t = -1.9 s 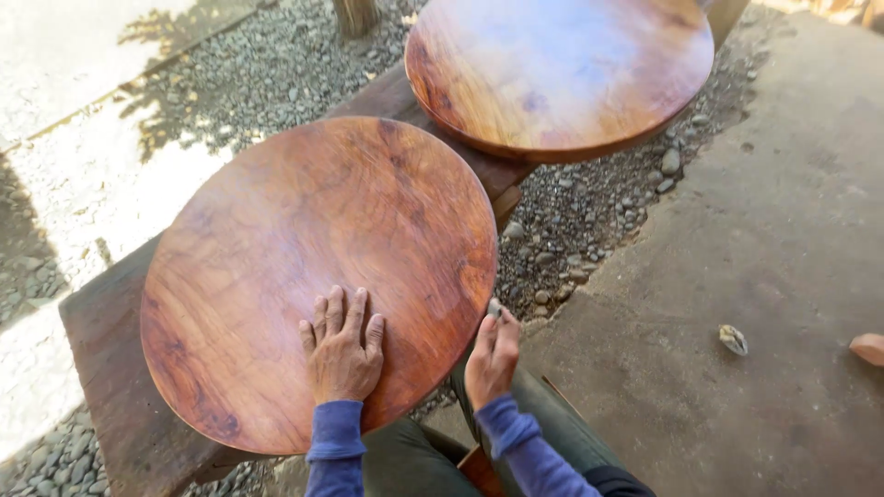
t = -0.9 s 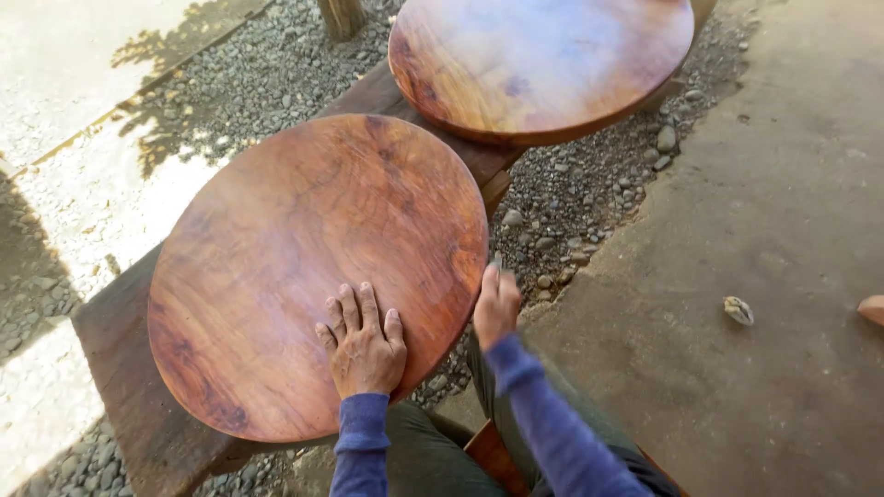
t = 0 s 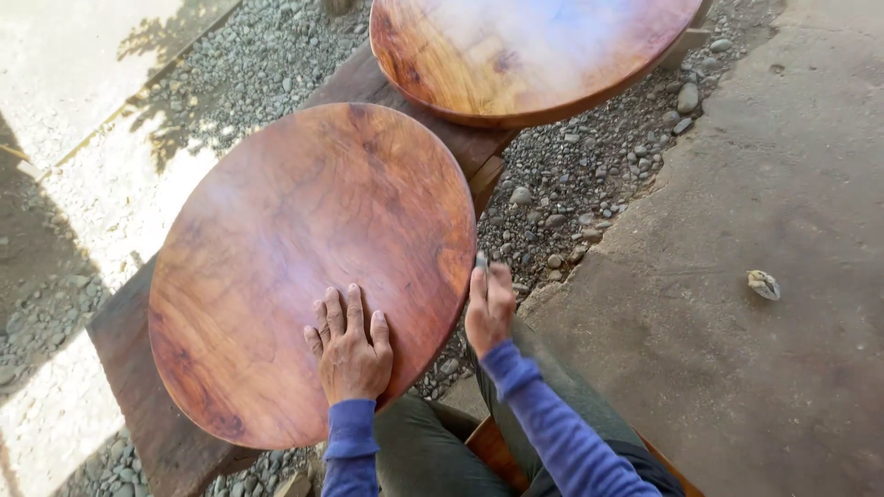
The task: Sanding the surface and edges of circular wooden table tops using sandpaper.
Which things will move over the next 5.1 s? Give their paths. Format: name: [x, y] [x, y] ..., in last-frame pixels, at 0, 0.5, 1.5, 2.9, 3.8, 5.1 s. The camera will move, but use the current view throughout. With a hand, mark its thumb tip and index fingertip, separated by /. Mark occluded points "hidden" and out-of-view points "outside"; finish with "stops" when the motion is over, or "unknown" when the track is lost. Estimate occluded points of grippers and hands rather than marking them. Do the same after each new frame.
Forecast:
folded gray sandpaper: [482, 262] [473, 296] [475, 280] [482, 287] [477, 277] [476, 218]
right hand: [483, 274]/[471, 283] [473, 294]/[468, 286] [474, 282]/[469, 278] [482, 289]/[472, 298] [479, 282]/[477, 279] [477, 231]/[481, 211]

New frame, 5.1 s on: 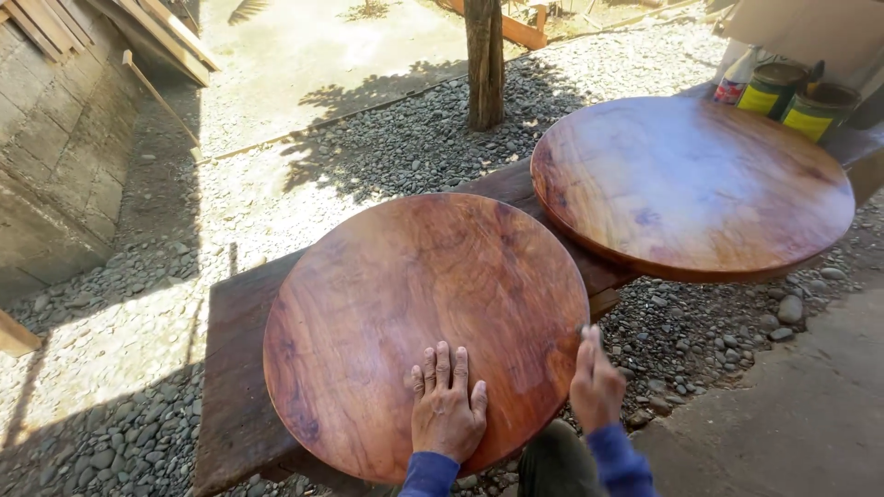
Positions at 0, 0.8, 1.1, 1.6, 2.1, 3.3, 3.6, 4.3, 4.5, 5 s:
folded gray sandpaper: [587, 334] [519, 303] [556, 335] [476, 208] [510, 307] [417, 433] [384, 477] [363, 457] [359, 460] [368, 460]
left hand: [482, 385]/[458, 349] [369, 408]/[347, 369] [363, 406]/[342, 372] [376, 391]/[353, 360] [370, 387]/[348, 356] unknown
right hand: [587, 347]/[592, 329] [522, 317]/[523, 289] [569, 345]/[553, 317] [471, 227]/[481, 199] [517, 352]/[519, 319] unknown

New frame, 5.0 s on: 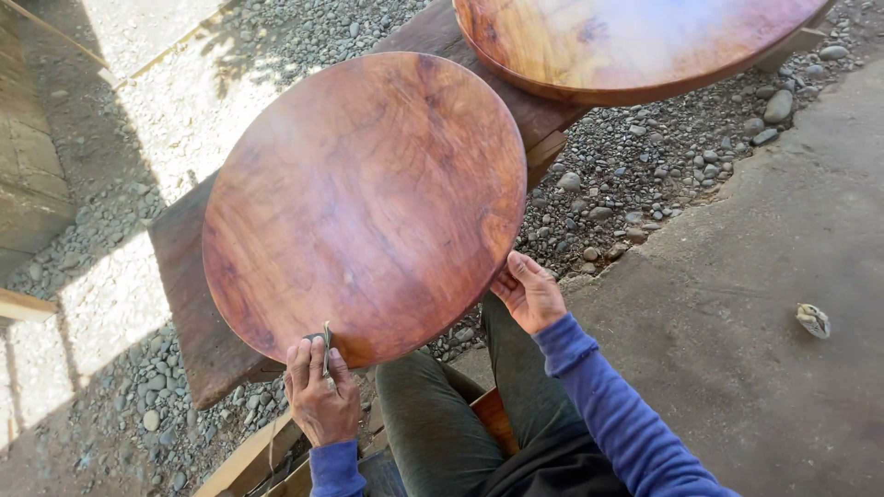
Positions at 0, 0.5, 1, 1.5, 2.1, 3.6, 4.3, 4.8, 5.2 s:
folded gray sandpaper: [326, 347] [321, 350] [316, 349] [320, 345] [332, 344] [437, 374] [399, 336] [450, 316] [489, 274]
left hand: [333, 352]/[318, 339] [331, 356]/[315, 341] [326, 354]/[312, 340] [329, 353]/[316, 339] [345, 337]/[350, 324] [423, 377]/[421, 342] [411, 355]/[400, 334] [448, 334]/[426, 333] [486, 303]/[463, 300]
right hand: [514, 259]/[503, 256] [521, 242]/[508, 245] [475, 296]/[474, 287] [423, 335]/[424, 328] [503, 246]/[504, 243] [511, 188]/[536, 175] [510, 188]/[535, 176] [507, 187]/[532, 178] [504, 184]/[530, 177]

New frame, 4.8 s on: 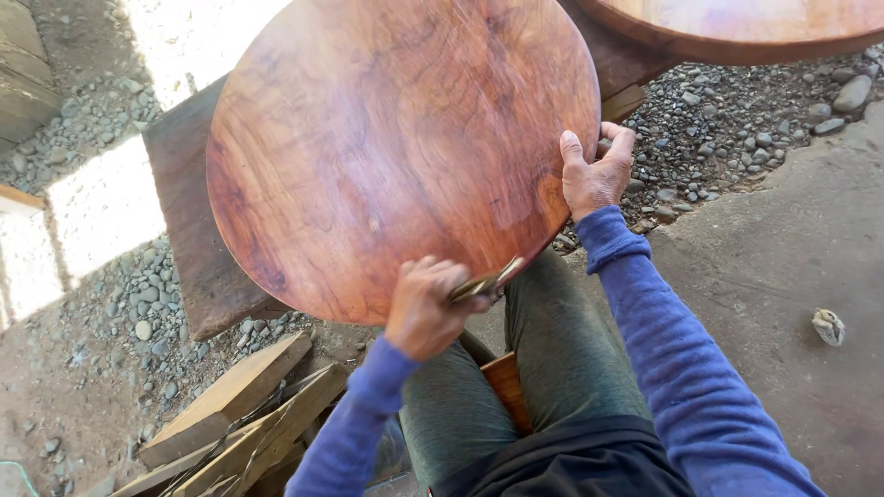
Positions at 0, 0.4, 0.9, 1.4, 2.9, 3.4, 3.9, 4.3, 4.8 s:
folded gray sandpaper: [486, 283] [536, 239] [548, 230] [553, 228] [582, 241] [572, 238] [573, 247] [489, 272] [488, 274]
left hand: [481, 303]/[457, 299] [527, 272]/[501, 266] [543, 259]/[515, 255] [541, 255]/[519, 253] [563, 269]/[548, 262] [553, 271]/[537, 264] [555, 280]/[537, 273] [481, 300]/[463, 295] [480, 299]/[453, 296]
right hand: [567, 135]/[598, 128] [563, 131]/[595, 126] [563, 124]/[587, 118] [564, 120]/[588, 113] unknown

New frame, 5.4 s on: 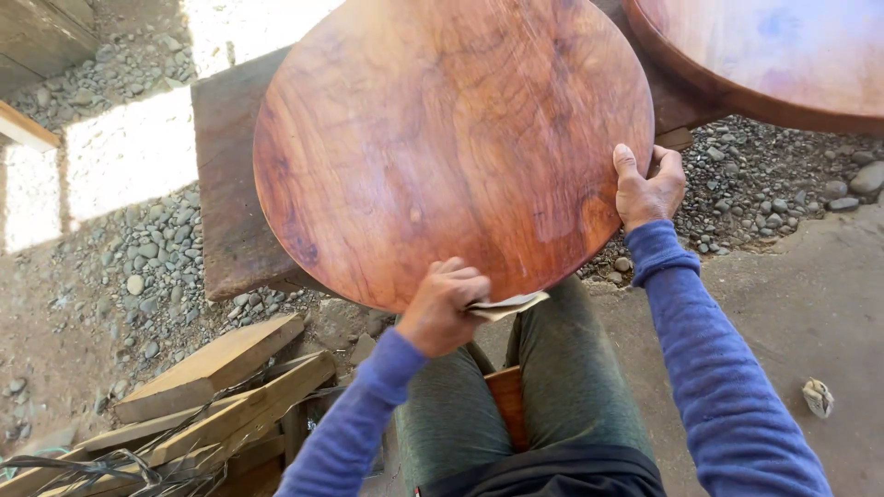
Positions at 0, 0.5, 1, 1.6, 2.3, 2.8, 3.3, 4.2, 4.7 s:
folded gray sandpaper: [506, 304] [533, 277] [626, 229] [415, 324] [292, 250] [288, 245] [285, 265] [276, 274] [264, 244]
left hand: [491, 314]/[466, 307] [522, 303]/[499, 291] [611, 259]/[586, 252] [420, 310]/[411, 323] [317, 247]/[308, 250] [314, 249]/[301, 247] [305, 259]/[291, 259] [298, 259]/[271, 260] [287, 225]/[269, 221]

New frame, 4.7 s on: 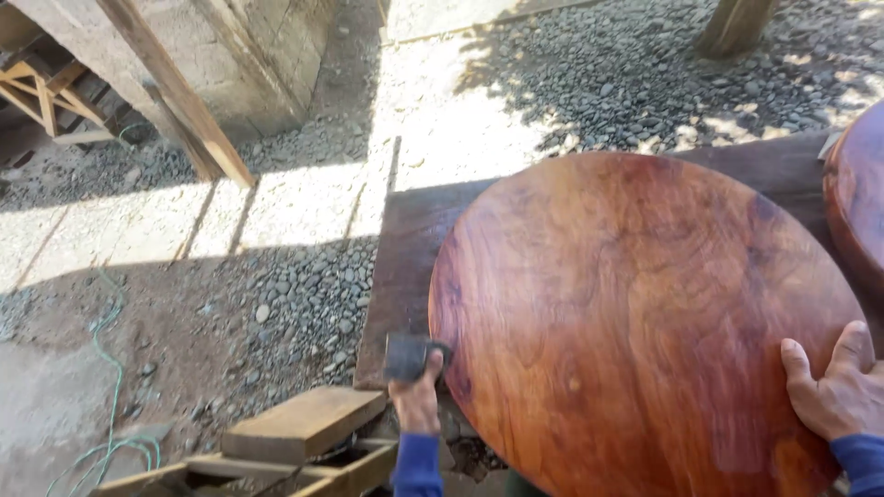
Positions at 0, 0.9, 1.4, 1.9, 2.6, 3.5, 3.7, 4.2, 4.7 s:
folded gray sandpaper: [413, 356] [422, 241] [423, 358] [436, 387] [500, 450] [447, 426] [441, 406] [420, 395] [458, 428]
left hand: [438, 345]/[421, 335] [440, 248]/[434, 245] [443, 362]/[427, 357] [451, 394]/[438, 409] [498, 434]/[489, 439] [465, 408]/[452, 404] [458, 392]/[455, 392] [443, 389]/[447, 390] [484, 423]/[467, 416]

